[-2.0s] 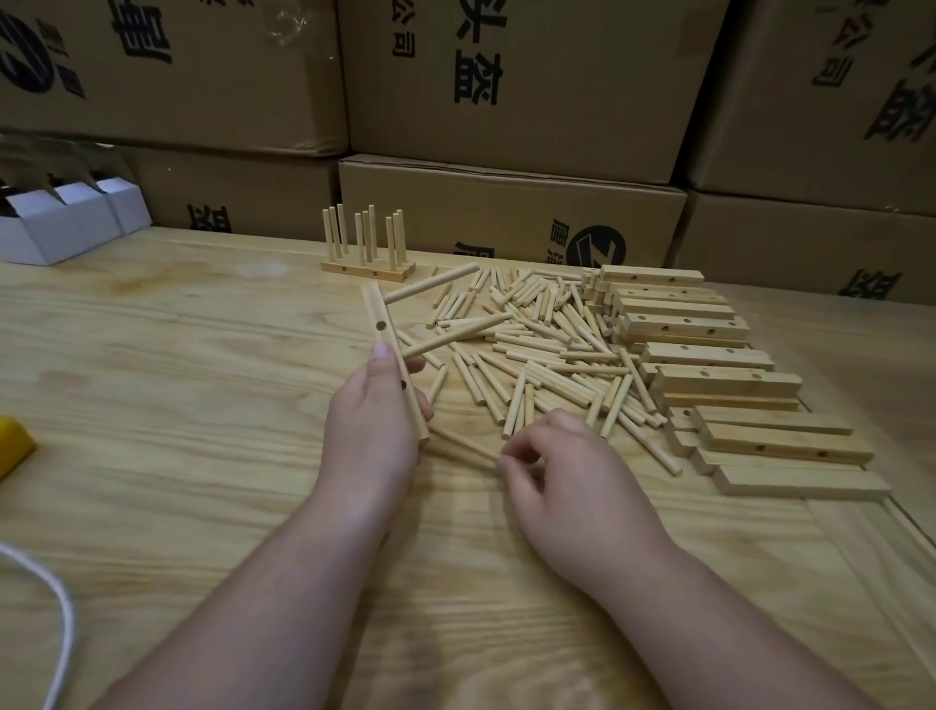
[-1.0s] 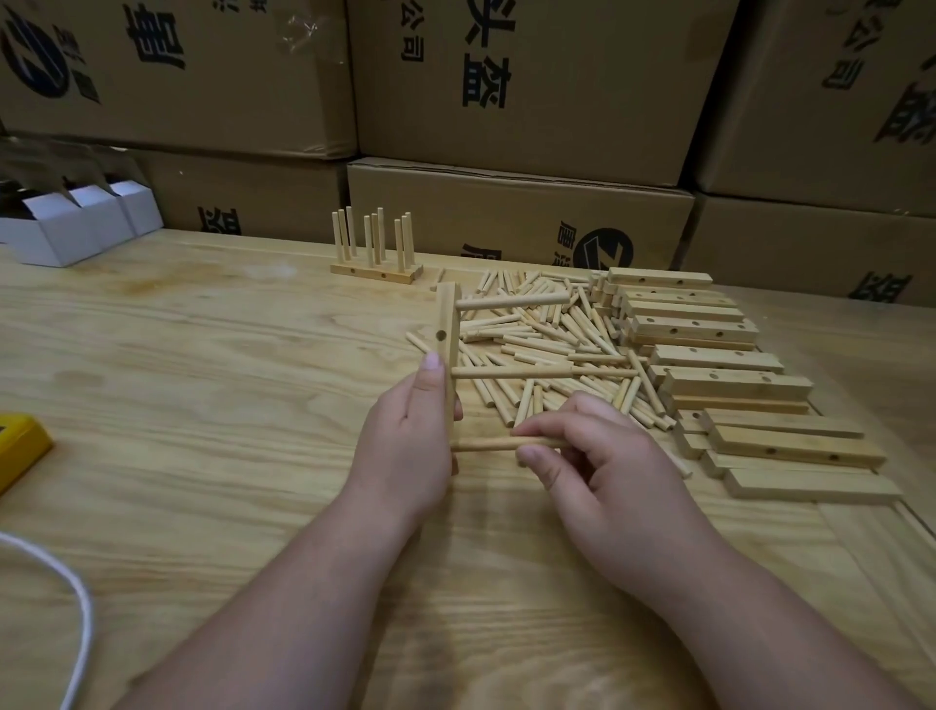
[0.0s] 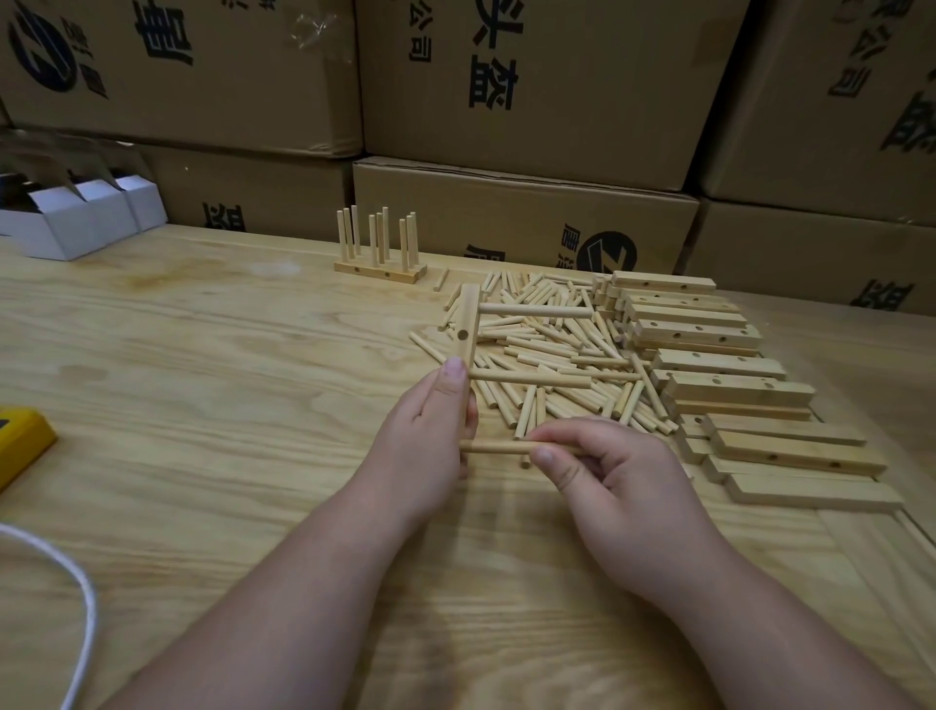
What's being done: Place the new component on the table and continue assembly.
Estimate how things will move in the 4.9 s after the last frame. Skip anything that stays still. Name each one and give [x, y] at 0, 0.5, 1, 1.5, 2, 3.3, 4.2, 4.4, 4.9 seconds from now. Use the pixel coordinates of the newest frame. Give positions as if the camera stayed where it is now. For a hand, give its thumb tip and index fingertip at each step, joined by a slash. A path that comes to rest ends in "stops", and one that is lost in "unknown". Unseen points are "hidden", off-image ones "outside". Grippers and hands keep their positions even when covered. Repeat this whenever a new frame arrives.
wooden bar with holes and pegs: [465, 363] [465, 362] [458, 365] [475, 364] [463, 358] [364, 277] [367, 272] stops
thin wooden dowel: [516, 447] [519, 446] [521, 444] [561, 416] [555, 341] [402, 254] stops
left hand: [454, 353]/[474, 418] [455, 353]/[482, 417] [444, 353]/[476, 407] [474, 364]/[507, 374] [482, 371]/[470, 344] [410, 369]/[425, 364] [417, 370]/[440, 375] [412, 362]/[433, 364] [418, 357]/[439, 355]
right hand: [532, 451]/[519, 443] [533, 451]/[522, 442] [529, 450]/[517, 440] [576, 415]/[584, 371] [522, 410]/[528, 393] [407, 277]/[407, 285] [402, 278]/[413, 277] [422, 273]/[427, 270] [660, 382]/[653, 362]

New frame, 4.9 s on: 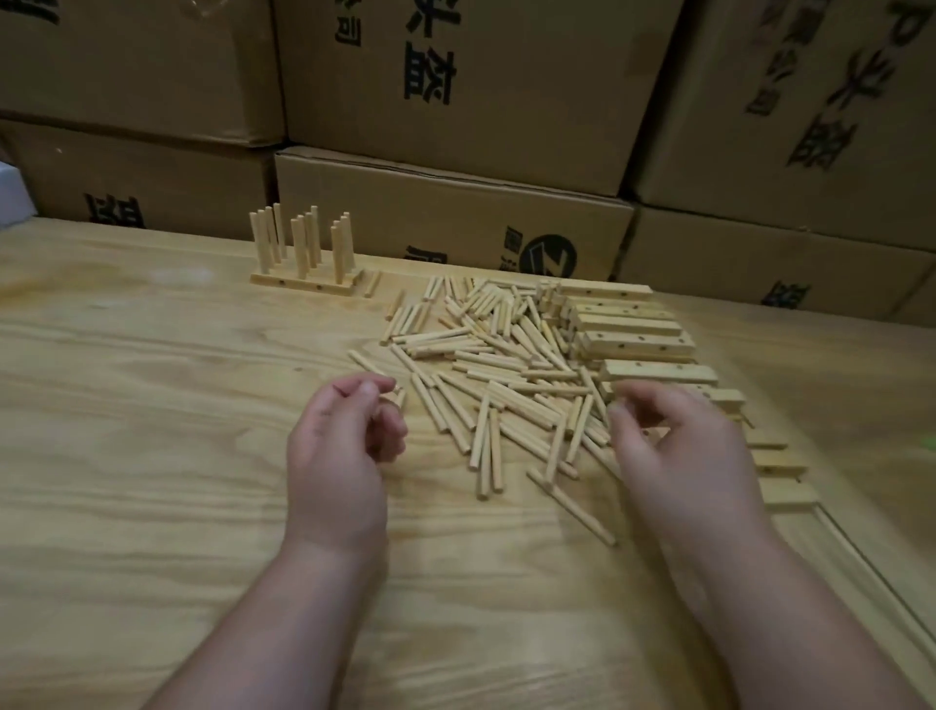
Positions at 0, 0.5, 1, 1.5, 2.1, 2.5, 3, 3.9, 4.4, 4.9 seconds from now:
wooden bar with holes: [768, 464] [713, 461] [723, 467] [737, 471] [568, 400] [435, 393] [478, 431] [501, 523] [479, 536] [478, 539]
thin wooden dowel: [572, 508] [572, 508] [572, 508] [572, 508] [572, 508] [572, 508] [557, 457] [545, 450] [568, 457] [562, 467]
left hand: [361, 392]/[385, 391] [396, 413]/[384, 374] [439, 423]/[436, 382] [457, 425]/[458, 370] [472, 402]/[527, 432] [425, 389]/[428, 371] [487, 430]/[470, 390] [486, 429]/[520, 442] [483, 408]/[505, 457] [491, 413]/[510, 454]
right hand: [615, 406]/[606, 384] [684, 472]/[664, 432] [658, 463]/[654, 429] [657, 457]/[649, 426] [538, 433]/[539, 417] [531, 447]/[549, 461] [553, 450]/[560, 463] [520, 435]/[498, 458] [535, 449]/[532, 449] [541, 448]/[530, 474]

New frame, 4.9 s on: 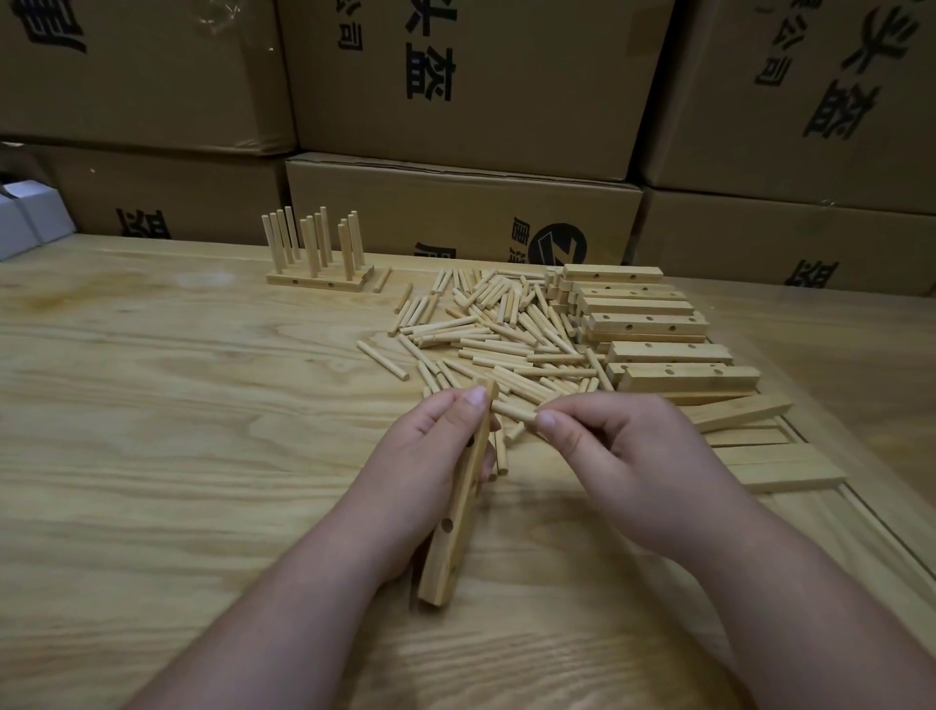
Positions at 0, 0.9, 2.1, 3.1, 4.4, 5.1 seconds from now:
wooden bar with holes: [459, 493] [459, 496] [371, 390] [386, 394] [442, 411] [423, 394]
thin wooden dowel: [538, 420] [532, 423] [379, 292] [394, 298] [500, 349] [467, 319]
thin wooden dowel: hidden hidden hidden [555, 441] [502, 420] [482, 392]
left hand: [482, 384]/[505, 426] [491, 391]/[508, 428] [345, 349]/[395, 359] [362, 353]/[414, 369] [433, 364]/[475, 393] [404, 363]/[459, 372]
right hand: [533, 417]/[522, 442] [525, 422]/[521, 406] [465, 481]/[465, 421] [539, 456]/[549, 419] [507, 433]/[497, 412] [531, 396]/[522, 405]

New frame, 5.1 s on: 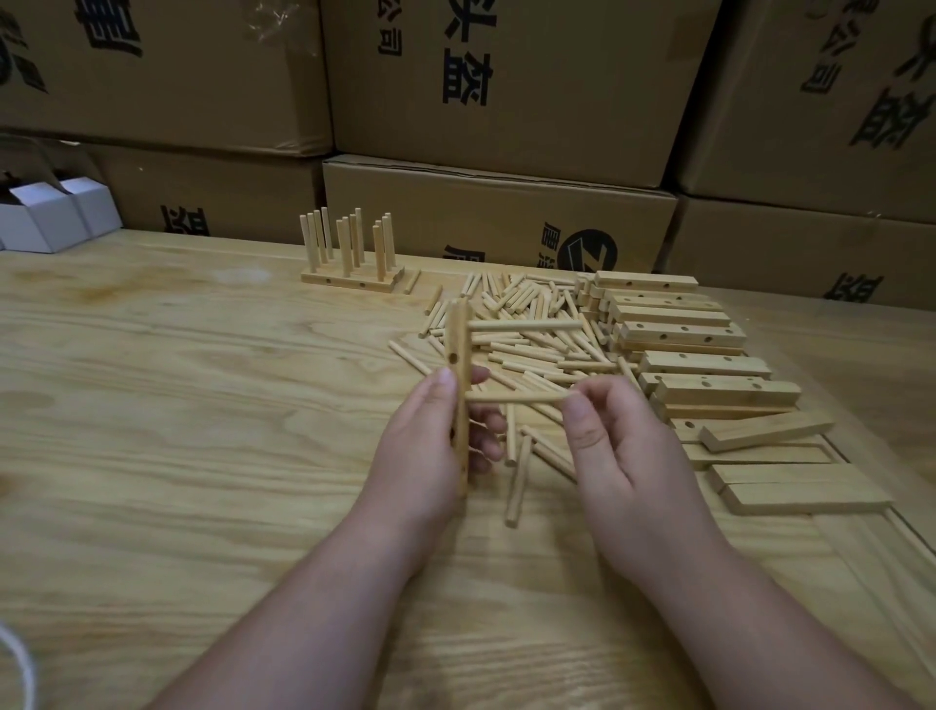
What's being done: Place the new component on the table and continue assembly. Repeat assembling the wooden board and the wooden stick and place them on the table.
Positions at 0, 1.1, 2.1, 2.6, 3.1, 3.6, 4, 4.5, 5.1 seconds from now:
wooden bar with holes: [459, 397] [406, 381] [427, 386] [416, 388] [348, 287] stops
thin wooden dowel: [524, 325] [427, 285] [463, 292] [423, 285] [313, 207] [305, 247] [300, 247] [303, 247] [309, 248]
thin wooden dowel: [521, 397] [447, 347] [485, 357] [467, 344] [368, 239] [342, 256] stops
thin wooden dowel: hidden [507, 442] [509, 433] [515, 413] [425, 273] [379, 266] [377, 256] stops
left hand: [441, 365]/[496, 376] [382, 351]/[430, 354] [408, 357]/[453, 359] [386, 366]/[444, 355] [369, 368]/[374, 364] [401, 372]/[386, 388] [394, 383]/[392, 395] [383, 348]/[403, 399] [411, 375]/[434, 340]
right hand: [572, 403]/[560, 412] [520, 456]/[510, 439] [508, 446]/[530, 400] [455, 470]/[466, 445] [402, 322]/[405, 324] [384, 297]/[385, 304] [381, 283]/[383, 294] [392, 273]/[391, 276] [554, 424]/[554, 402]

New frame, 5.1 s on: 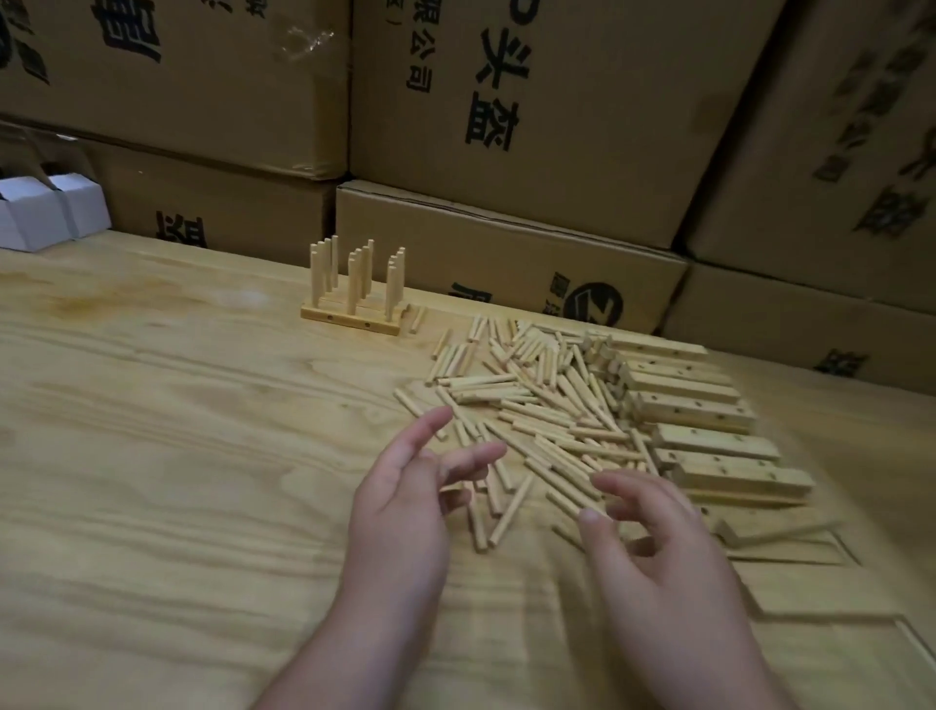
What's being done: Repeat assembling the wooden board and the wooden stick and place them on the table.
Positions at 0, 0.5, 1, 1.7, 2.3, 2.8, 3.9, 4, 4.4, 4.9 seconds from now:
wooden bar with holes: [822, 600] [822, 600] [850, 654] [672, 663] [609, 567] [554, 543] [517, 542] [525, 550] [515, 586] [511, 594]
thin wooden dowel: hidden [604, 537] [604, 537] [604, 537] hidden hidden [609, 547] [612, 521] [608, 503] [590, 513]
thin wooden dowel: hidden [601, 557] [601, 557] [601, 557] hidden hidden [591, 548] [597, 520] [620, 509] [649, 587]
left hand: [428, 446]/[456, 410] [452, 457]/[466, 426] [438, 456]/[463, 443] [457, 443]/[463, 448] [492, 454]/[506, 451] [515, 478]/[509, 440] [489, 456]/[500, 428] [489, 456]/[511, 432] [503, 459]/[523, 480] [518, 471]/[522, 468]
right hand: [579, 515]/[580, 491] [802, 548]/[773, 565] [775, 606]/[733, 616] [634, 651]/[641, 613] [588, 527]/[596, 511] [620, 497]/[618, 466] [588, 534]/[584, 525] [592, 520]/[588, 507] [596, 521]/[597, 500] [588, 531]/[585, 512]

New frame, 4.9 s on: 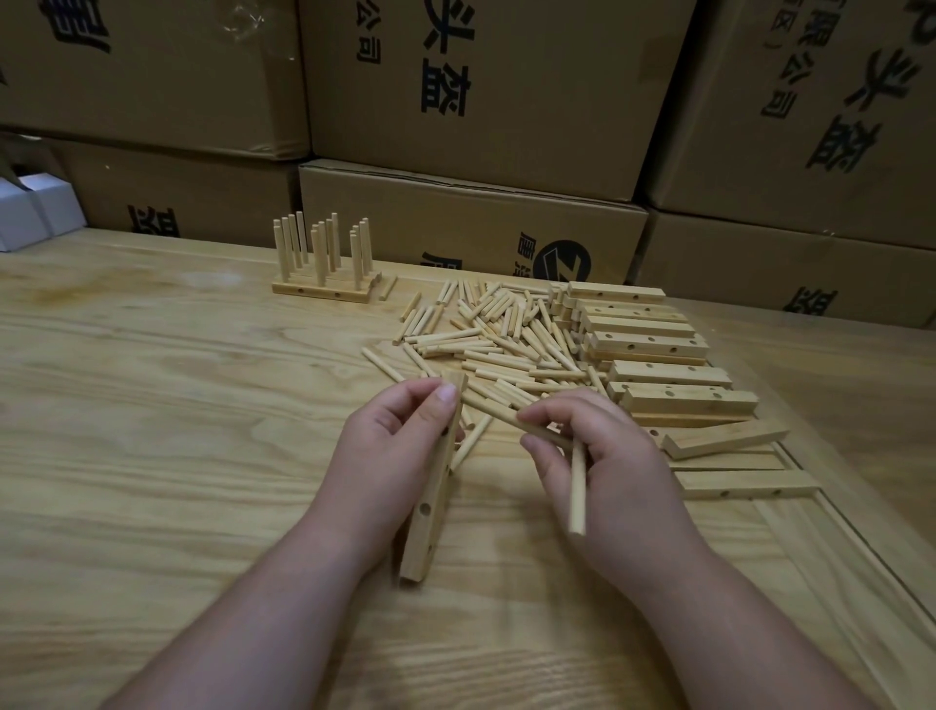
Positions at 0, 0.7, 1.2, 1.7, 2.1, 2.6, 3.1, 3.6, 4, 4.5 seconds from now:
wooden bar with holes: [433, 479] [431, 489] [433, 492] [425, 483] [421, 488] [419, 477] [421, 476] [417, 470] [414, 462] [410, 459]
thin wooden dowel: [518, 420] [523, 427] [526, 435] [511, 414] [512, 422] [507, 412] [512, 414] [502, 396] [488, 382] [479, 370]
thin wooden dowel: [578, 483] [600, 480] [607, 473] [611, 474] [604, 463] [613, 466] [625, 456] [628, 452] [614, 428] [597, 384]
left hand: [450, 386]/[463, 391] [472, 404]/[478, 402] [479, 414]/[481, 411] [446, 386]/[465, 402] [459, 388]/[464, 413] [445, 382]/[461, 401] [448, 383]/[460, 406] [432, 374]/[448, 397] [421, 365]/[444, 397] [410, 362]/[440, 394]
right hand: [525, 442]/[517, 423] [536, 437]/[524, 424] [539, 440]/[522, 421] [552, 425]/[536, 407] [549, 429]/[536, 433] [557, 425]/[543, 415] [569, 413]/[554, 444] [579, 405]/[567, 421] [569, 423]/[557, 446] [571, 417]/[551, 431]

